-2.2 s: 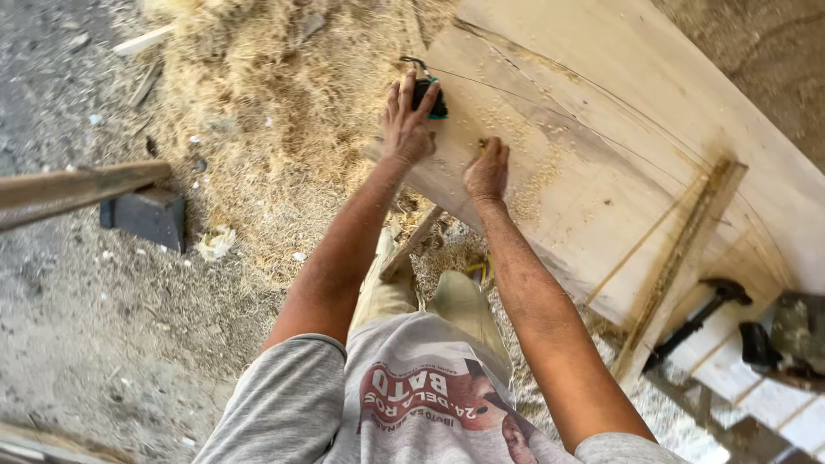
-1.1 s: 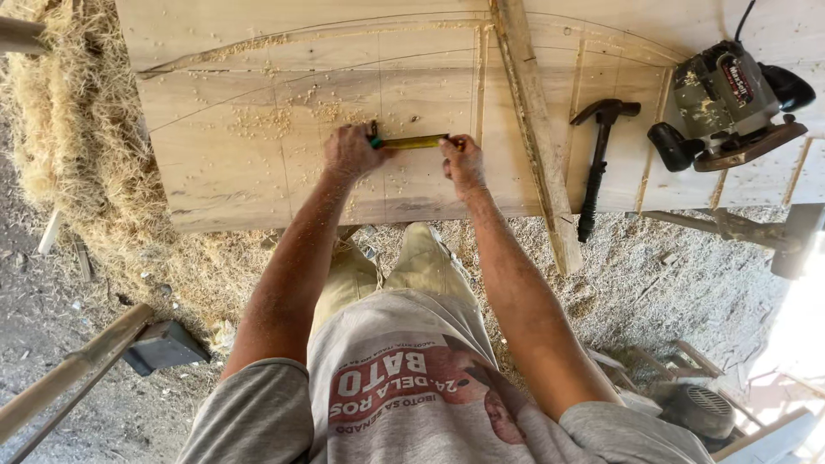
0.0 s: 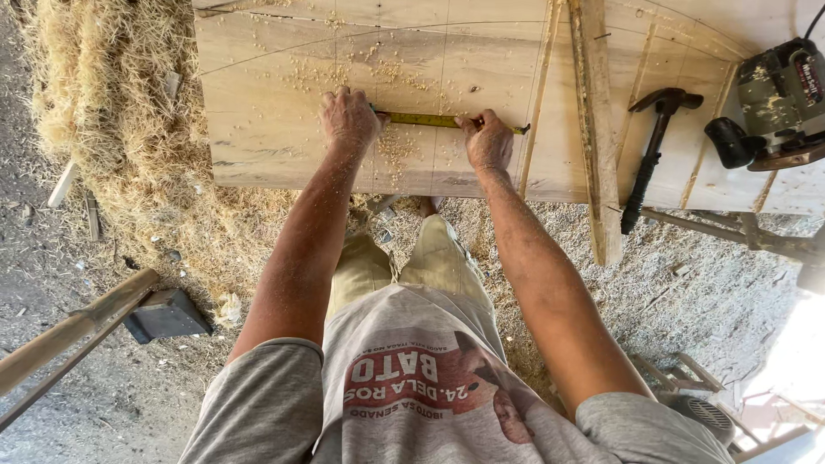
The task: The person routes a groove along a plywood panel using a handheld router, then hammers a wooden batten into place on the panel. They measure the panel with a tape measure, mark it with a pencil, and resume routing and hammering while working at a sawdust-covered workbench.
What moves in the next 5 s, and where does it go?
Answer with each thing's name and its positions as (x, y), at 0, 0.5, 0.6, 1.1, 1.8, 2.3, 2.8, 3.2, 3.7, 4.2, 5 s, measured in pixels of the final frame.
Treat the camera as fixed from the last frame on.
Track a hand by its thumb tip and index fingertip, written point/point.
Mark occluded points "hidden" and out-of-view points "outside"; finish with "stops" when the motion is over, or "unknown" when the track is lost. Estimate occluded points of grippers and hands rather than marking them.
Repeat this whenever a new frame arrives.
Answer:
tape measure with yellow blade: (419, 119) (414, 145) (410, 154) (412, 160) (397, 127) (382, 152) (397, 156) stops
left hand: (389, 121)/(359, 101) (377, 140)/(353, 131) (370, 147)/(351, 147) (359, 149)/(351, 154) (354, 143)/(329, 151) (343, 156)/(314, 155) (331, 144)/(322, 145) (349, 153)/(323, 147) (333, 145)/(326, 141) (351, 158)/(325, 138) (354, 154)/(329, 144)
right hand: (456, 118)/(472, 123) (438, 148)/(466, 146) (435, 156)/(463, 154) (438, 160)/(464, 158) (468, 149)/(499, 133) (383, 180)/(376, 164) (440, 165)/(462, 143) (440, 160)/(459, 162) stops

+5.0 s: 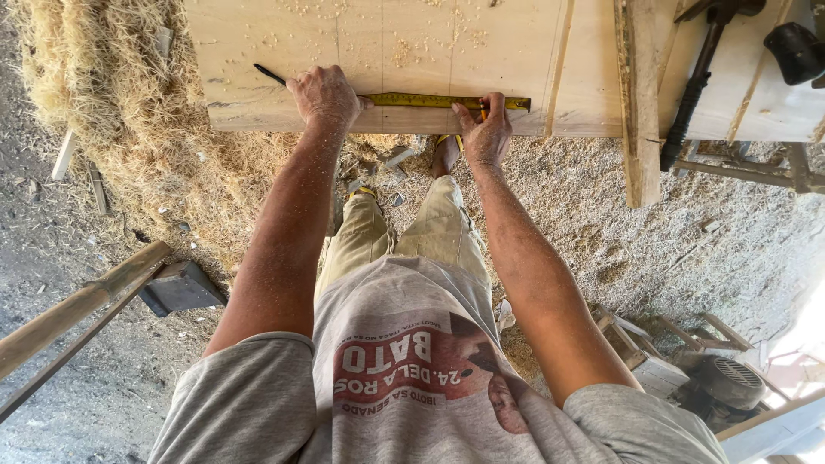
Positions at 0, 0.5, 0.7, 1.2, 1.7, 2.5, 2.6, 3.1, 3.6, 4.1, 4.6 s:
tape measure with yellow blade: (412, 99) (415, 101) (416, 101) (417, 99) (419, 100) (420, 100) (420, 100) (419, 99) (423, 99) (412, 102) (412, 56)
short orange pencil: (483, 112) (486, 119) (469, 118) (430, 128) (418, 127) (418, 124) (418, 124) (417, 123) (446, 160) (474, 93) (495, 33)
left hand: (361, 97)/(333, 86) (362, 94)/(340, 92) (351, 89)/(340, 96) (363, 93)/(339, 94) (357, 87)/(341, 95) (355, 88)/(344, 92) (354, 87)/(343, 91) (353, 85)/(342, 91) (370, 97)/(345, 93) (346, 91)/(343, 97) (359, 54)/(339, 51)
right hand: (451, 101)/(480, 99) (477, 97)/(483, 103) (482, 101)/(473, 105) (420, 115)/(429, 115) (409, 120)/(418, 119) (411, 118)/(419, 120) (411, 119)/(419, 120) (410, 115)/(418, 118) (440, 149)/(444, 151) (458, 101)/(458, 89) (460, 45)/(475, 48)

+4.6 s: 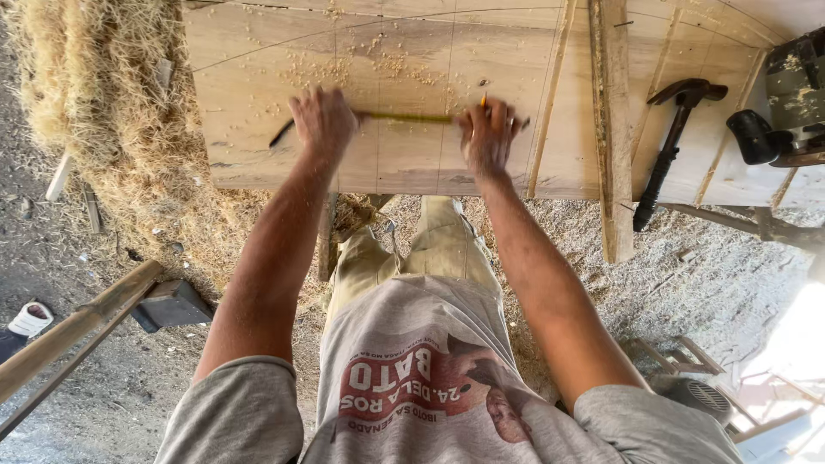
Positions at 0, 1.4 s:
tape measure with yellow blade: (406, 116) (409, 72)
left hand: (356, 110)/(337, 106) (364, 71)/(331, 53)
right hand: (451, 110)/(465, 113) (449, 71)/(469, 66)

